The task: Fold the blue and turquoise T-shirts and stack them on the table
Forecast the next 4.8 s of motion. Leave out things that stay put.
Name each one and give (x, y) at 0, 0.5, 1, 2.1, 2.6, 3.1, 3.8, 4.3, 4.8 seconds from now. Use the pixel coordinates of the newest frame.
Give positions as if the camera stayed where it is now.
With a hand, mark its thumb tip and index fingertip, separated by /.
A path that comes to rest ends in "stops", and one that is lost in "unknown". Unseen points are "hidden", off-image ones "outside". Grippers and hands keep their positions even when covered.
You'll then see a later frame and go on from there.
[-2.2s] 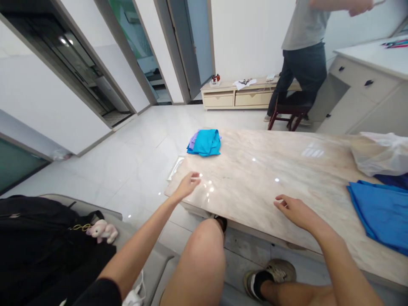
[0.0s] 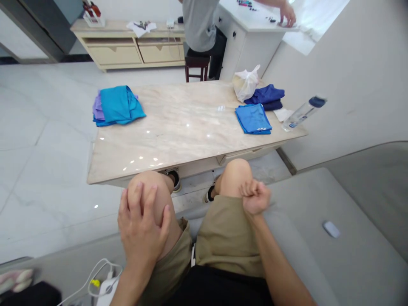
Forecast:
blue Yantai Marathon T-shirt: (254, 118) (254, 118) (254, 118) (254, 118) (252, 116) (248, 116) (207, 159) outside outside
left hand: (163, 207)/(155, 184) (163, 201)/(157, 177) (166, 202)/(161, 176) (163, 203)/(154, 180) unknown
right hand: (275, 185)/(269, 201) (245, 172)/(249, 190) (234, 184)/(239, 200) (253, 165)/(250, 183) (258, 125)/(262, 125) (258, 107)/(257, 110) (245, 73)/(246, 95) unknown

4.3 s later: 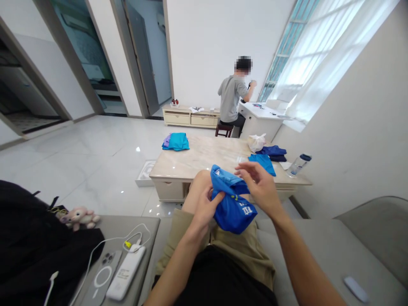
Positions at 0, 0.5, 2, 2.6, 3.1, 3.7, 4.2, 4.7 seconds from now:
blue Yantai Marathon T-shirt: (232, 202) (244, 230) (226, 264) (220, 272) (220, 268) (224, 280) (220, 248) (219, 245)
left hand: (228, 190)/(223, 183) (243, 214)/(242, 211) (222, 249)/(215, 220) (226, 264)/(223, 246) (200, 242)/(193, 242) (160, 232)/(158, 235) (51, 222)/(72, 237) unknown

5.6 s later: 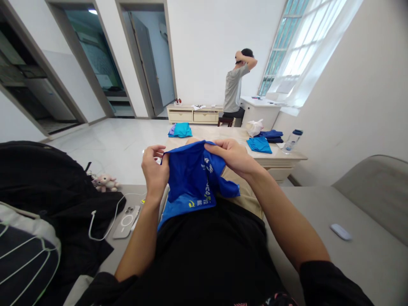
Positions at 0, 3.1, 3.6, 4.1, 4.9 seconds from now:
blue Yantai Marathon T-shirt: (193, 178) (214, 116) (215, 144) (209, 148) (214, 139)
left hand: (167, 153)/(165, 149) (175, 104)/(175, 110) unknown
right hand: (202, 147)/(206, 158) (250, 105)/(250, 110) (244, 121)/(244, 126) (218, 150)/(221, 147) (229, 156)/(228, 154)

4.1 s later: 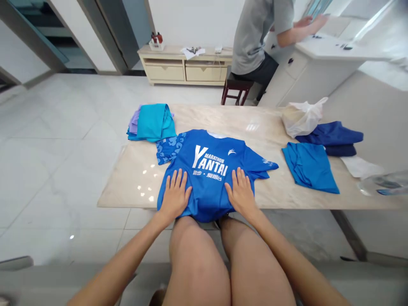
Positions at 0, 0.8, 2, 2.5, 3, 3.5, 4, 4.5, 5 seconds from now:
blue Yantai Marathon T-shirt: (209, 174) (220, 152) (218, 154) (222, 130) (223, 173) (216, 178) stops
left hand: (190, 186)/(187, 172) (185, 187)/(189, 177) (190, 167)/(190, 158) (200, 135)/(198, 127) (185, 187)/(182, 187) (177, 177)/(181, 167) stops
right hand: (226, 181)/(231, 169) (249, 198)/(245, 187) (245, 173)/(249, 163) (246, 139)/(251, 133) (257, 193)/(259, 187) (248, 166)/(244, 162) (232, 148)/(232, 146) (228, 159)/(232, 156) (230, 138)/(228, 135)

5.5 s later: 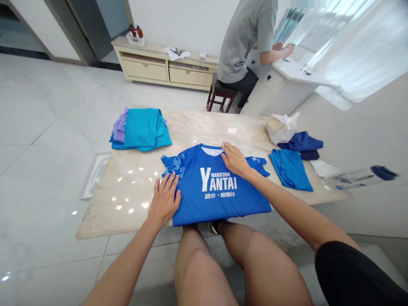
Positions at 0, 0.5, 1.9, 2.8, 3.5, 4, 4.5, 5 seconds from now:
blue Yantai Marathon T-shirt: (219, 185) (218, 187) (213, 186) (220, 187) (224, 191) (223, 189) (232, 186) (219, 193)
left hand: (178, 191)/(179, 176) (178, 189)/(178, 175) (179, 190)/(178, 176) (177, 190)/(178, 176) (165, 190)/(160, 185) (163, 171)/(160, 175) (209, 177)/(206, 168) (186, 196)/(180, 182)
right hand: (220, 156)/(218, 147) (265, 165)/(272, 167) (247, 146)/(241, 143) (250, 180)/(249, 169) (261, 183)/(258, 174) (261, 182)/(258, 176) (262, 182)/(258, 176) (253, 189)/(255, 180)

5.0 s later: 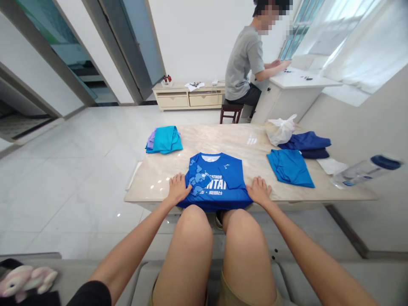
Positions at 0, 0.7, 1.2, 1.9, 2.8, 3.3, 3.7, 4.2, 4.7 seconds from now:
blue Yantai Marathon T-shirt: (214, 182) (214, 180) (218, 147) (223, 176) (219, 171) (216, 155) (215, 161) (213, 160) (216, 158)
left hand: (190, 183)/(187, 174) (197, 161)/(193, 160) (191, 130)/(187, 131) (183, 188)/(186, 186) (192, 185)/(194, 178) (188, 173)/(192, 167) (199, 202)/(206, 202) (185, 227)/(193, 220) (176, 217)/(184, 216)
right hand: (249, 183)/(253, 177) (237, 161)/(241, 161) (246, 130)/(249, 130) (269, 189)/(266, 188) (241, 190)/(239, 179) (237, 176)/(235, 176) (246, 181)/(244, 177) (238, 175)/(235, 170) (227, 173)/(225, 173)

